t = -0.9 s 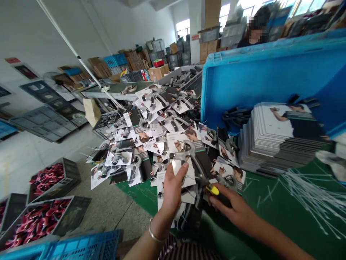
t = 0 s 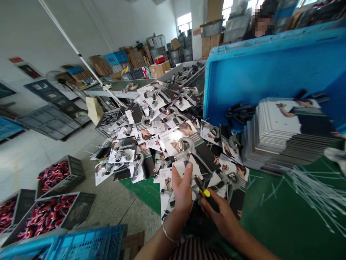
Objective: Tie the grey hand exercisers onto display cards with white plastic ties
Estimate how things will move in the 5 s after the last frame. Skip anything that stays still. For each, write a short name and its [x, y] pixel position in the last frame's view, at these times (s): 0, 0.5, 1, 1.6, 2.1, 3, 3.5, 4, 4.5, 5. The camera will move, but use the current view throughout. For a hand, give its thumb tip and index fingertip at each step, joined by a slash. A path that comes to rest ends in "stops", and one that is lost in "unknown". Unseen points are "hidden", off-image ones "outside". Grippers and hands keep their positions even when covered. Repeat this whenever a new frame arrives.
yellow and black cutting pliers: [207, 194] [225, 184] [221, 191] [211, 182] [215, 177] [210, 193] [211, 209] [228, 181] [221, 186] [223, 188]
grey hand exerciser on card: hidden [139, 165] [138, 166] [179, 171] [190, 171] [183, 159] [183, 160] hidden hidden hidden
grey hand exerciser on card: hidden hidden hidden hidden hidden hidden hidden hidden [140, 174] [196, 188]
right hand: [201, 197]/[199, 199] [214, 192]/[213, 187] [214, 198]/[211, 192] [219, 187]/[208, 166] [223, 183]/[213, 163] [207, 200]/[205, 182] [203, 215]/[198, 217] [221, 187]/[218, 182] [213, 192]/[210, 187] [236, 190]/[220, 170]

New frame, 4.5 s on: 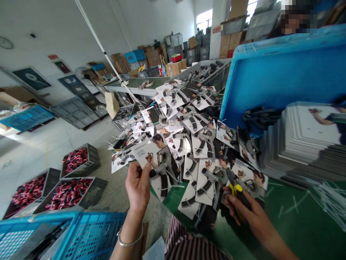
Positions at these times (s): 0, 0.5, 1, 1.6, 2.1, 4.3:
yellow and black cutting pliers: [236, 190] [241, 192] [238, 190] [247, 257] [228, 205] [247, 199]
grey hand exerciser on card: [158, 166] [212, 187] [215, 187] [210, 171] [203, 165] hidden
left hand: [152, 163]/[149, 163] [199, 162]/[197, 168] [209, 162]/[204, 165] [200, 160]/[197, 162] [189, 159]/[186, 159] [172, 179]/[172, 179]
right hand: [229, 194]/[224, 189] [254, 196]/[238, 173] [252, 189]/[236, 177] [256, 258]/[235, 234] [226, 211]/[224, 191] [240, 202]/[238, 188]

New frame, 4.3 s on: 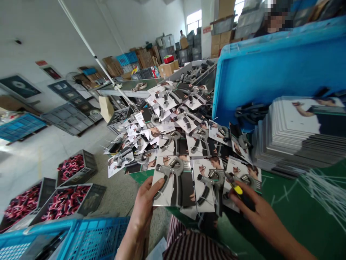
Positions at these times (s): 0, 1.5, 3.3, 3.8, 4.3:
yellow and black cutting pliers: [240, 191] [240, 210] [229, 179] [233, 180] [223, 186]
grey hand exerciser on card: [173, 181] [216, 187] [128, 153] hidden hidden
grey hand exerciser on card: hidden hidden [178, 153] [172, 158] [180, 172]
left hand: [166, 179]/[167, 179] [210, 184]/[207, 182] [127, 170]/[129, 172] [164, 161]/[163, 162] [176, 174]/[174, 171]
right hand: [233, 195]/[231, 182] [253, 201]/[241, 200] [222, 187]/[219, 184] [225, 185]/[223, 182] [223, 192]/[217, 177]

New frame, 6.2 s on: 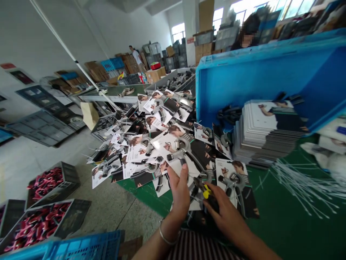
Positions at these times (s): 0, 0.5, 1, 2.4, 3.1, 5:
yellow and black cutting pliers: [207, 193] [206, 191] [225, 173] [221, 186] [225, 181] [211, 200]
grey hand exerciser on card: [146, 147] [146, 147] [146, 147] [149, 139] [199, 177] [175, 159]
right hand: [206, 199]/[204, 184] [202, 195]/[199, 191] [215, 178]/[214, 175] [215, 191]/[211, 186] [238, 186]/[221, 165] [205, 202]/[202, 194]

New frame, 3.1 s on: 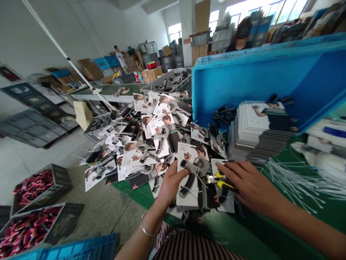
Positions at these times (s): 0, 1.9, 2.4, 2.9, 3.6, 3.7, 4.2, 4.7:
yellow and black cutting pliers: [221, 181] [206, 200] [212, 186] [212, 182] [206, 192] [206, 191] [211, 188] [211, 190]
grey hand exerciser on card: [195, 177] [171, 159] hidden hidden hidden hidden hidden hidden
grey hand exerciser on card: [165, 134] [165, 134] [165, 134] [156, 140] [190, 168] [189, 168] [190, 170] [195, 171]
left hand: [188, 170]/[189, 162] [164, 162]/[161, 156] [121, 168]/[126, 165] [162, 145]/[154, 142] [184, 181]/[183, 166] [184, 181]/[183, 165] [193, 177]/[188, 165] [190, 174]/[190, 166]
right hand: [233, 185]/[216, 165] [201, 202]/[198, 194] [206, 191]/[204, 185] [210, 189]/[202, 184] [209, 201]/[204, 202] [207, 198]/[203, 202] [209, 196]/[209, 198] [209, 199]/[208, 202]

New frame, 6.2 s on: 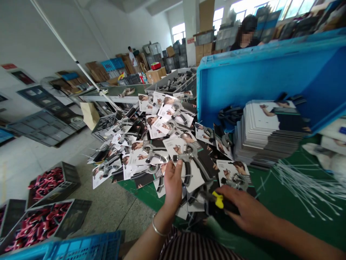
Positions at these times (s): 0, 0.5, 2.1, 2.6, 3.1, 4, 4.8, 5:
yellow and black cutting pliers: [218, 200] [217, 179] [221, 179] [221, 189] [217, 195] [218, 194] [222, 223] [227, 187]
grey hand exerciser on card: [149, 153] [149, 153] [149, 153] [147, 150] [144, 147] [199, 175] [203, 171] [197, 155]
left hand: [182, 160]/[183, 162] [191, 159]/[190, 161] unknown
right hand: [225, 209]/[213, 194] [235, 182]/[209, 165] [215, 185]/[213, 183] [214, 195]/[212, 194] [213, 200]/[208, 196] [217, 201]/[220, 210] [239, 226]/[227, 217] [226, 196]/[221, 183]

